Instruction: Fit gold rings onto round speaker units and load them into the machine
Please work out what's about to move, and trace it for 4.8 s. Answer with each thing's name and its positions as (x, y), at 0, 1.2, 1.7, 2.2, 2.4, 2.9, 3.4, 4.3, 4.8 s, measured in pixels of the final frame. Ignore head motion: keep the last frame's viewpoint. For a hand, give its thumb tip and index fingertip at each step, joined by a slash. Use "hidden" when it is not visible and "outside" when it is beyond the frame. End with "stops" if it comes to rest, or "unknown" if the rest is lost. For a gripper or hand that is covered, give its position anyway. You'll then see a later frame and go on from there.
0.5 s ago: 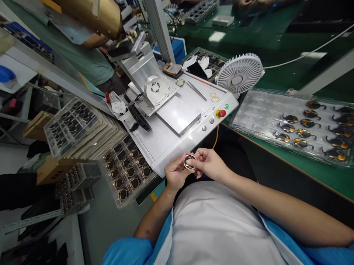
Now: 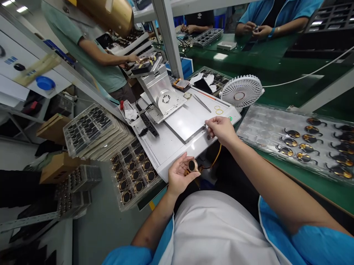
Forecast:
gold ring: hidden (160, 70) (160, 70) (160, 70) (160, 70) (160, 43) (240, 118) (222, 147) (208, 167)
gold ring: hidden hidden (117, 164) (132, 145) (137, 127) (153, 71) (163, 75) (163, 73) hidden
left hand: (199, 174)/(187, 153) (169, 164)/(168, 164) (121, 160)/(116, 165) (131, 144)/(130, 148) (140, 131)/(128, 125) (148, 65)/(149, 66) (169, 77)/(170, 74) (205, 162)/(204, 155) (209, 170)/(205, 159)

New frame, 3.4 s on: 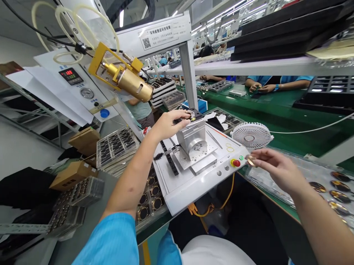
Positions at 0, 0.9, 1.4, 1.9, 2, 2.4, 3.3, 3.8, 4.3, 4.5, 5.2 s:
gold ring: (250, 160) (234, 186) (218, 206) (216, 210) (216, 210) (215, 210) (212, 221) (206, 215) (202, 213) (204, 217) (227, 232)
round black speaker unit: (317, 186) (317, 186) (317, 186) (312, 182) (313, 182) (314, 182) (217, 200) (210, 200) (205, 196) (208, 198) (222, 195)
left hand: (191, 123)/(191, 119) (216, 199)/(215, 191) (220, 210)/(216, 196) (218, 216)/(215, 202) (218, 216)/(215, 203) (217, 216)/(213, 203) (211, 231)/(212, 196) (205, 222)/(207, 196) (200, 217)/(204, 196) (203, 222)/(206, 198) (234, 249)/(227, 208)
right hand: (249, 161)/(251, 154) (233, 191)/(230, 179) (245, 191)/(245, 181) (308, 186)/(313, 184) (311, 186)/(315, 183) (315, 186)/(313, 184) (220, 198)/(215, 198) (215, 200)/(214, 206) (211, 188)/(215, 192) (211, 155)/(220, 158) (218, 197)/(215, 193)

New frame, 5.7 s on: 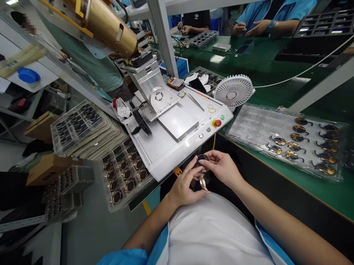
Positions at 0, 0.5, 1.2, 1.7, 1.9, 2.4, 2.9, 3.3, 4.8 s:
gold ring: (202, 183) (197, 180) (191, 176) (191, 177) (191, 176) (190, 176) (185, 170) (180, 169) hidden
round black speaker unit: (202, 158) (202, 163) (191, 175) (192, 176) (191, 176) (190, 176) (185, 170) (181, 169) hidden
left hand: (209, 195)/(203, 168) (203, 193)/(198, 167) (196, 189)/(185, 170) (196, 189)/(185, 171) (196, 189)/(186, 170) (193, 188)/(184, 170) (188, 178)/(182, 164) (185, 178)/(177, 159) (189, 174)/(188, 165)
right hand: (198, 161)/(202, 160) (199, 163)/(203, 165) (189, 179)/(198, 171) (188, 177)/(197, 171) (189, 179)/(197, 170) (184, 179)/(196, 178) (179, 172)/(191, 172) (191, 117)/(201, 121) (307, 156)/(314, 164)

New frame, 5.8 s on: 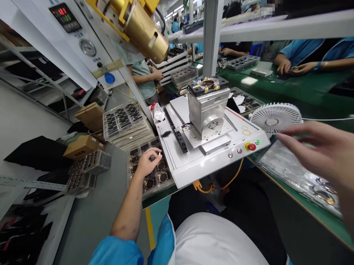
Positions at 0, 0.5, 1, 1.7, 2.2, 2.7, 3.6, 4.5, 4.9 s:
gold ring: (207, 82) (205, 80) (261, 106) (249, 160) (251, 156) (231, 190) (226, 187) (227, 200) (216, 190)
gold ring: (157, 156) (155, 128) (211, 80) (209, 81) (209, 81) hidden hidden hidden hidden
round black speaker unit: outside outside outside outside outside outside outside (237, 184) (224, 171)
left hand: (162, 155)/(157, 160) (162, 132)/(161, 130) (230, 69)/(206, 87) (209, 153)/(211, 142) (215, 191)/(216, 190) (232, 195)/(230, 180) (228, 191)/(223, 180) (228, 207)/(231, 184) (219, 199)/(217, 172)

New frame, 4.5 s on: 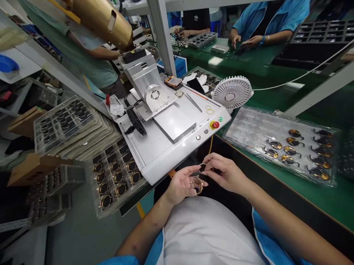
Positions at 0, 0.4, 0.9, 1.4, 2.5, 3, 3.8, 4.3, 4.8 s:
gold ring: (196, 185) (185, 180) (195, 182) (197, 187) (188, 179) (189, 180) (184, 174) (180, 174) (185, 171)
round black speaker unit: (202, 168) (186, 164) (185, 158) (194, 163) (189, 183) (194, 181) (187, 176) (175, 181) (179, 176)
left hand: (196, 194)/(200, 168) (187, 189)/(187, 160) (200, 192)/(191, 162) (203, 200)/(199, 169) (191, 194)/(183, 169) (192, 192)/(184, 170) (188, 184)/(181, 167) (189, 183)/(180, 162) (191, 179)/(183, 159)
right hand: (204, 171)/(208, 176) (189, 121)/(198, 125) (188, 162)/(188, 158) (194, 164)/(194, 160) (187, 180)/(195, 172) (187, 181)/(194, 170) (179, 175)/(189, 174) (190, 121)/(199, 126) (185, 173)/(192, 174)

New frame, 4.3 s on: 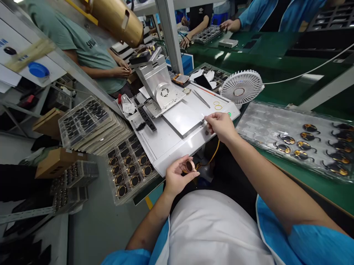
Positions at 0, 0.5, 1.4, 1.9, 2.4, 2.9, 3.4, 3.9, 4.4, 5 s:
gold ring: hidden hidden (160, 58) (160, 58) (160, 58) (158, 60) (153, 34) (237, 102) (226, 132) (209, 166)
gold ring: hidden hidden hidden (113, 164) (119, 149) (124, 80) (146, 43) (159, 52) (159, 50) hidden
left hand: (199, 174)/(189, 155) (200, 171)/(192, 152) (178, 167)/(177, 163) (121, 160)/(114, 166) (122, 151)/(121, 158) (132, 89)/(130, 97) (159, 45)/(150, 57) (171, 64)/(170, 64) (171, 132)/(175, 120) (209, 175)/(206, 159)
right hand: (198, 116)/(208, 121) (194, 165)/(201, 167) unknown

